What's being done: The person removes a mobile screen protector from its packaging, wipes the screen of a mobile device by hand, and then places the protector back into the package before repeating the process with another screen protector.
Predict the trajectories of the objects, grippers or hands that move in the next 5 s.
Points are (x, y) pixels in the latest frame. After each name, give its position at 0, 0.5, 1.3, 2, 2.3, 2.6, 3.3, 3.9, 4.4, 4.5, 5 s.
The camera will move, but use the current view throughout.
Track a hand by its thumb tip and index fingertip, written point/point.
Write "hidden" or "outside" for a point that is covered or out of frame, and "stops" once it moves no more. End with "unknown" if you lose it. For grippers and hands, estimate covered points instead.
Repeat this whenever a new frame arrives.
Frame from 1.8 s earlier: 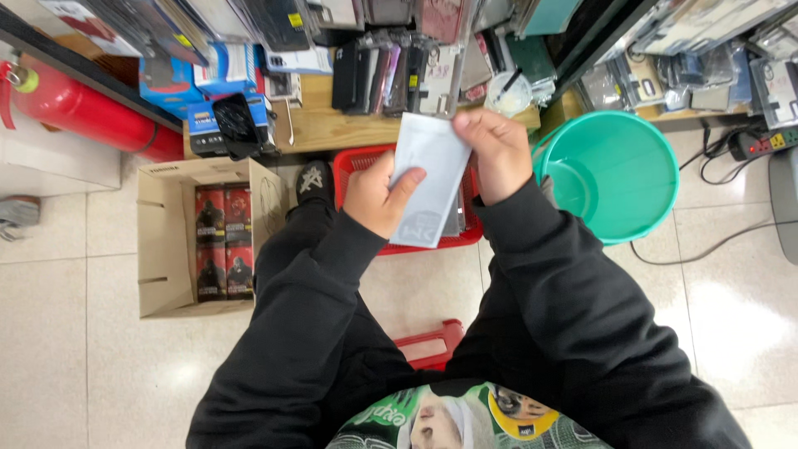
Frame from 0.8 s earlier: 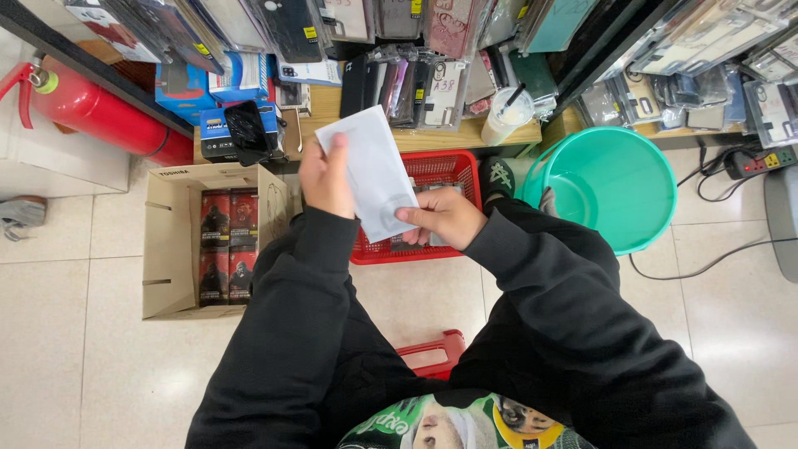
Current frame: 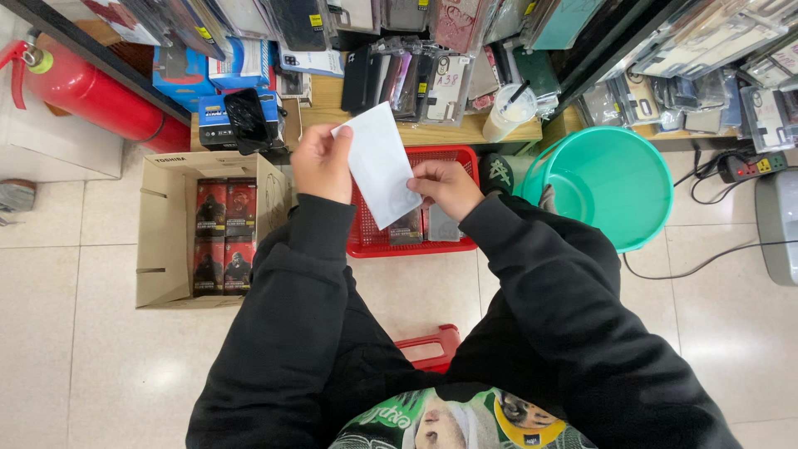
white screen protector sleeve: (379, 163) (403, 209) stops
plastic drink cup with black straw: (509, 112) (509, 112) (509, 112) (491, 98) (492, 101) (482, 189) (490, 255) (487, 249) (509, 228) (520, 227) (509, 97)
left hand: (345, 130)/(343, 131) (343, 145)/(336, 138) (347, 146)/(343, 140) (362, 150)/(360, 143) (353, 149)/(351, 145) stops
right hand: (408, 183)/(407, 181) (421, 233)/(422, 229) (462, 170)/(492, 161) (481, 113)/(507, 67) (483, 135)/(506, 67) (461, 250)/(507, 152) (557, 307)/(545, 311) (549, 309)/(541, 311) (572, 277)/(544, 246) (541, 253)/(546, 195) (502, 117)/(528, 75)

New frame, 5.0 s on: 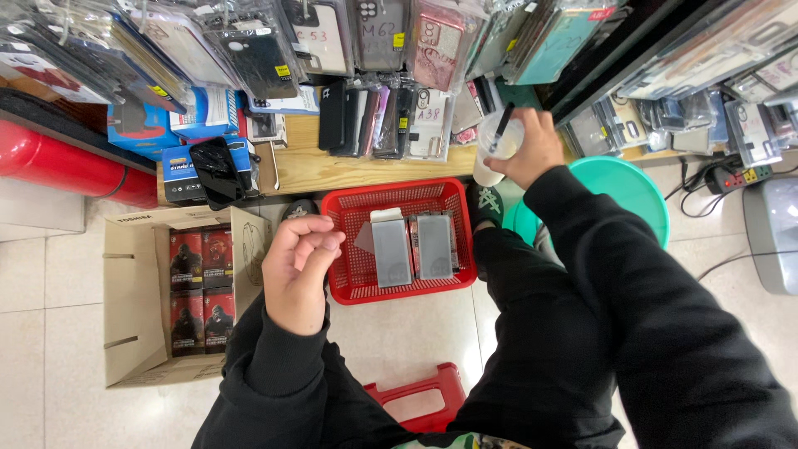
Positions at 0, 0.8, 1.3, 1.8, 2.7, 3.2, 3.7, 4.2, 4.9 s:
white screen protector sleeve: (434, 247) (434, 247) (434, 247) (434, 247) (424, 231) (428, 236) (430, 236) (430, 220) (368, 281)
left hand: (336, 241)/(331, 231) (332, 235)/(330, 227) (284, 245)/(282, 227) (294, 275)/(307, 271) (356, 313)/(356, 287) (358, 317)/(358, 291) (362, 318)/(363, 290) (369, 315)/(368, 291) (326, 163)/(402, 153)
right hand: (490, 163)/(514, 119) (485, 167)/(512, 140) (516, 253)/(502, 250) (490, 248)/(489, 247) (416, 257)/(446, 231) (420, 259)/(452, 236) (422, 258)/(450, 243) (433, 236)/(438, 228) (376, 229)/(379, 252)

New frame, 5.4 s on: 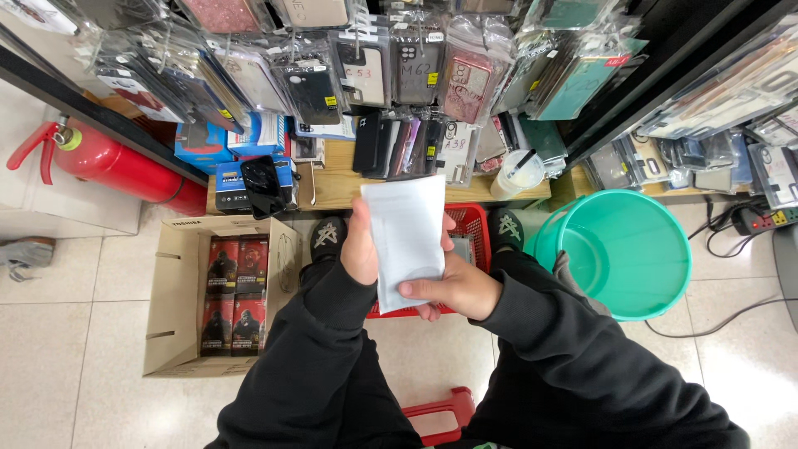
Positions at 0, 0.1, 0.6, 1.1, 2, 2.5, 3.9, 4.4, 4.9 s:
white screen protector sleeve: (408, 241) (411, 238) (400, 241) (388, 240) (456, 299) (451, 348) (362, 279) (393, 305) (344, 196)
black glass screen protector: hidden hidden (390, 172) (369, 155) (495, 194) (454, 266) (391, 249) (429, 282) (386, 246)
left hand: (351, 201)/(436, 193) (356, 199)/(434, 194) (347, 202)/(427, 202) (400, 208)/(415, 197) (453, 231)/(503, 255) (424, 214)/(492, 223) (342, 191)/(416, 198) (397, 223)/(426, 210) (337, 193)/(389, 167)
right hand: (400, 289)/(413, 302) (395, 279)/(409, 294) (400, 287)/(403, 291) (429, 245)/(422, 250) (577, 125)/(507, 112) (474, 194)/(425, 184) (414, 352)/(374, 302) (465, 260)/(432, 211) (419, 384)/(368, 328)

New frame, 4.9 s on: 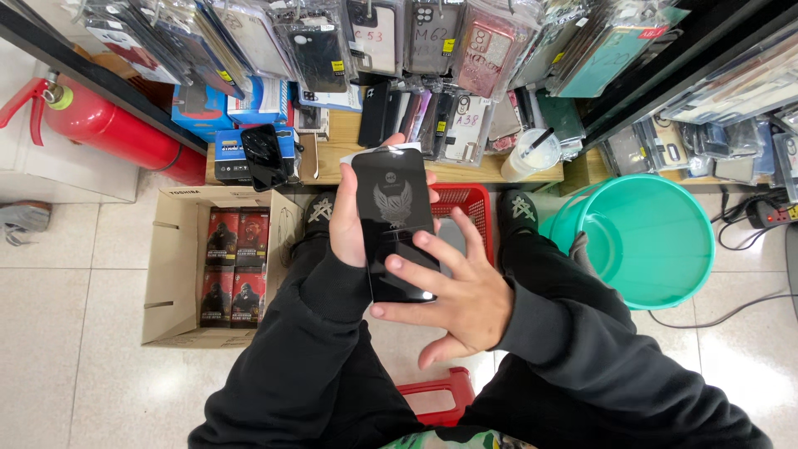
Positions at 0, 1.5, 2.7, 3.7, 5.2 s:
white screen protector sleeve: (353, 168) (376, 179) (389, 259) (428, 271) (390, 278)
black glass screen protector: (395, 224) (413, 241) (427, 256) (380, 214) (385, 216)
left hand: (345, 165)/(401, 139) (369, 181)/(429, 163) (390, 202)/(445, 178) (334, 167)/(392, 149) (327, 173)/(349, 139)
right hand: (427, 372)/(374, 311) (422, 346)/(379, 290) (481, 252)/(464, 176) (447, 319)/(418, 235) (431, 356)/(397, 295)

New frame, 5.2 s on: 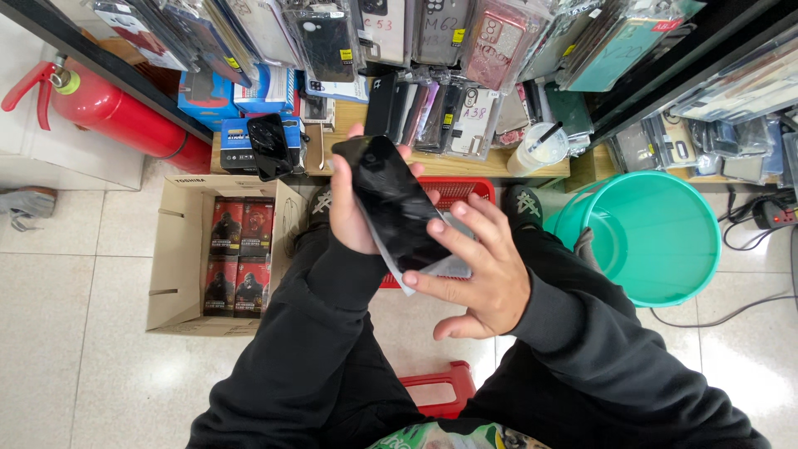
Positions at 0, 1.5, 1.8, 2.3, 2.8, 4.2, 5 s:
white screen protector sleeve: (397, 268) (432, 253) (440, 219) (418, 215) (419, 217) (425, 213) (428, 201)
black glass screen protector: (393, 206) (460, 248) (456, 223) (511, 202) (526, 205) (517, 201) (517, 204)
left hand: (336, 161)/(359, 127) (484, 262)/(467, 169) (488, 243)/(444, 150) (411, 183)/(420, 211) (415, 177)/(405, 200) (421, 192)/(408, 201) (425, 186)/(412, 195)
right hand: (439, 344)/(405, 283) (496, 253)/(462, 192) (465, 228)/(465, 162) (564, 160)/(485, 167) (598, 177)/(499, 165) (580, 159)/(482, 173) (584, 174)/(484, 173)

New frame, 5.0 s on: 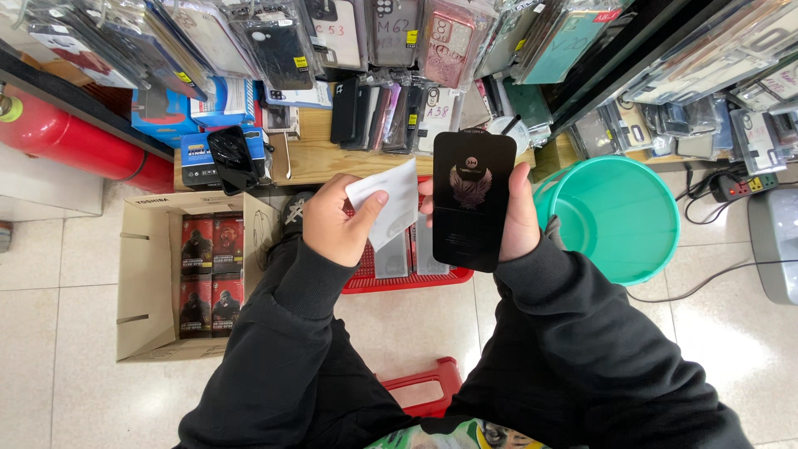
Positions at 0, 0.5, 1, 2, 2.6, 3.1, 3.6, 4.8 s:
white screen protector sleeve: (387, 203) (396, 205) (398, 204) (416, 223) (404, 224) (407, 217) (410, 219) (431, 215)
black glass screen protector: (471, 200) (474, 209) (461, 215) (471, 208) (490, 178) (482, 173) (479, 178) (460, 184)
left hand: (382, 190)/(370, 199) (388, 207)/(385, 207) (392, 211)/(389, 214) (412, 223)/(416, 214) (405, 210)/(406, 213) (406, 212)/(406, 214) (408, 214)/(407, 215) (427, 217)/(437, 211)
right hand: (531, 165)/(437, 172) (518, 226)/(488, 134) (490, 220)/(469, 141) (508, 190)/(473, 132) (559, 145)/(535, 117) (542, 142)/(524, 135) (539, 144)/(524, 136) (443, 185)/(480, 143)

